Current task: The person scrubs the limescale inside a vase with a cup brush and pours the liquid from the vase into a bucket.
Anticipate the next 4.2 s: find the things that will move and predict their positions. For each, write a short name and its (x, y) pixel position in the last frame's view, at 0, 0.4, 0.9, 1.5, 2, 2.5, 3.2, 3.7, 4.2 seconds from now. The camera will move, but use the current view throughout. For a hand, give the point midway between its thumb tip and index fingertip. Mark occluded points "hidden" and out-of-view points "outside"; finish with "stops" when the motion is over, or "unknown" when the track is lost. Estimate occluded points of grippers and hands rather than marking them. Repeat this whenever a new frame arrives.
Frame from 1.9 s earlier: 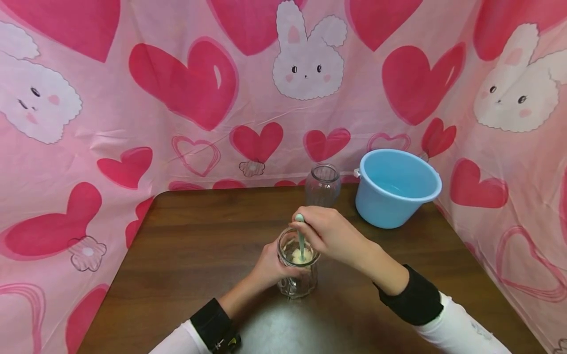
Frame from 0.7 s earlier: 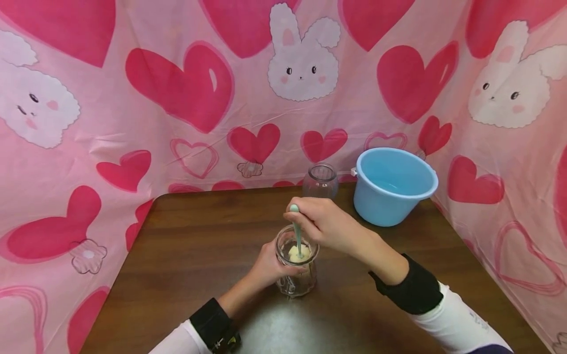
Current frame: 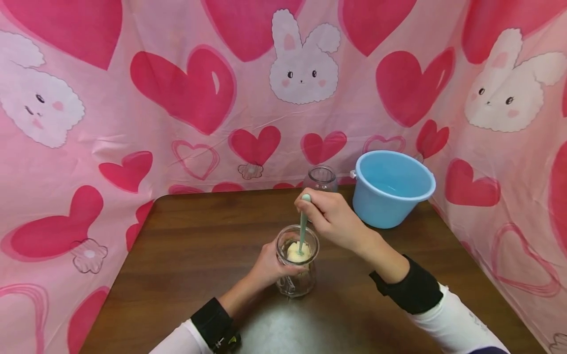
sponge cup brush with green handle: (302, 239) (300, 253) (302, 240) (305, 237) (296, 247) (293, 249) (298, 243) (302, 239) (301, 239)
right hand: (292, 213) (289, 229) (299, 213) (309, 207) (294, 229) (286, 233) (297, 226) (296, 225) (297, 221)

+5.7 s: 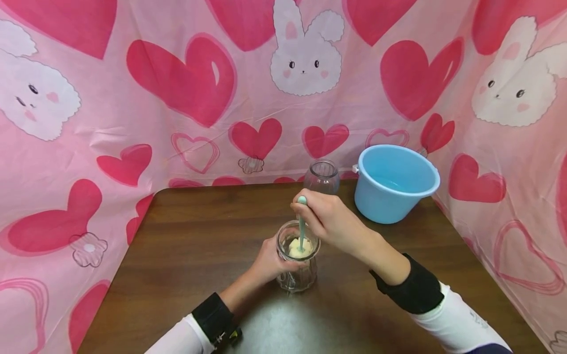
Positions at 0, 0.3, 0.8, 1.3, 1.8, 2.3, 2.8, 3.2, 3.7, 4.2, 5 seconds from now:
sponge cup brush with green handle: (302, 236) (301, 246) (302, 241) (302, 241) (298, 247) (299, 241) (302, 233) (297, 243) (299, 236) (303, 231) (304, 228)
right hand: (289, 215) (285, 225) (289, 219) (294, 216) (289, 222) (293, 212) (297, 203) (292, 213) (301, 205) (308, 201) (309, 203)

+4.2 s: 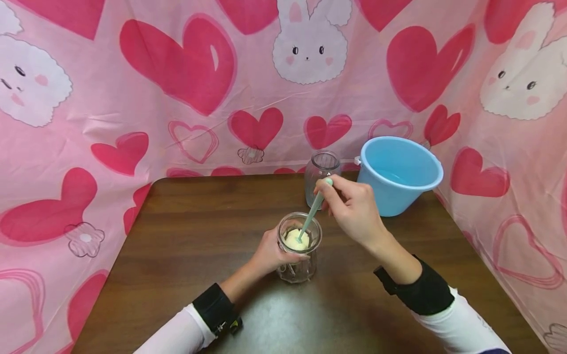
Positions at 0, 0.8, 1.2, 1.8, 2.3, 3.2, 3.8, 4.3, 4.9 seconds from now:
sponge cup brush with green handle: (307, 225) (308, 223) (303, 231) stops
right hand: (312, 195) (314, 198) (306, 209) (293, 221) (289, 218) (289, 215) (286, 217) (282, 217) (280, 211)

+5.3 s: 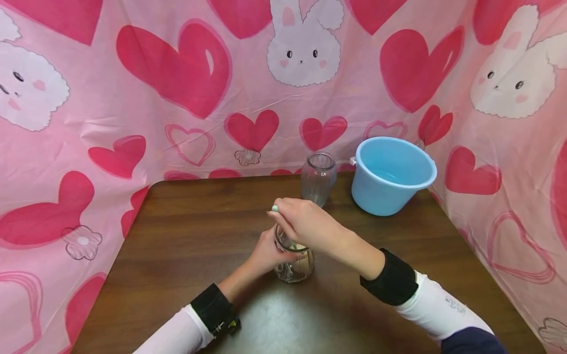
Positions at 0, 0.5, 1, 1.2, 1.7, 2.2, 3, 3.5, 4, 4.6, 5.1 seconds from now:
sponge cup brush with green handle: (293, 241) (294, 236) (297, 225) (297, 231) (300, 224) (295, 238) (297, 230) (293, 236) (302, 228) (297, 232) (301, 225)
right hand: (272, 218) (281, 210) (289, 198) (287, 204) (296, 193) (290, 211) (297, 206) (289, 219) (301, 208) (294, 214) (298, 203)

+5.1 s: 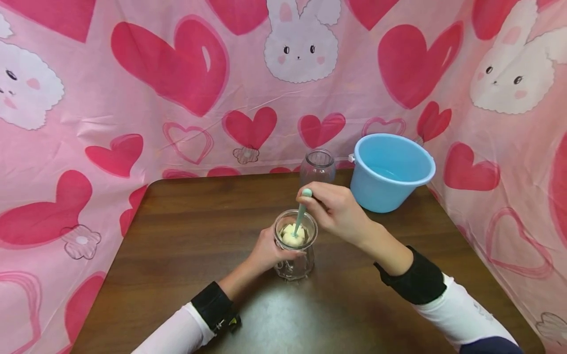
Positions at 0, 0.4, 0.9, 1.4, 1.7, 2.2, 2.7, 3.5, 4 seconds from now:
sponge cup brush with green handle: (299, 223) (306, 212) (306, 211) (304, 215) (307, 212) (299, 210) (289, 221) (289, 221) (288, 226)
right hand: (296, 201) (307, 186) (305, 183) (306, 188) (311, 183) (296, 187) (282, 202) (284, 201) (281, 207)

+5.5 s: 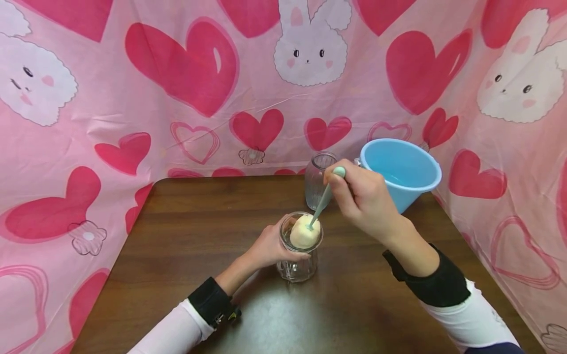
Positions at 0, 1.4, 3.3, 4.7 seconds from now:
sponge cup brush with green handle: (317, 213) (413, 212) hidden (414, 284)
clear glass vase with ribbon: (299, 249) (302, 250) (303, 249) (313, 249)
left hand: (300, 241) (306, 243) (306, 243) (240, 235)
right hand: (321, 184) (418, 172) unknown

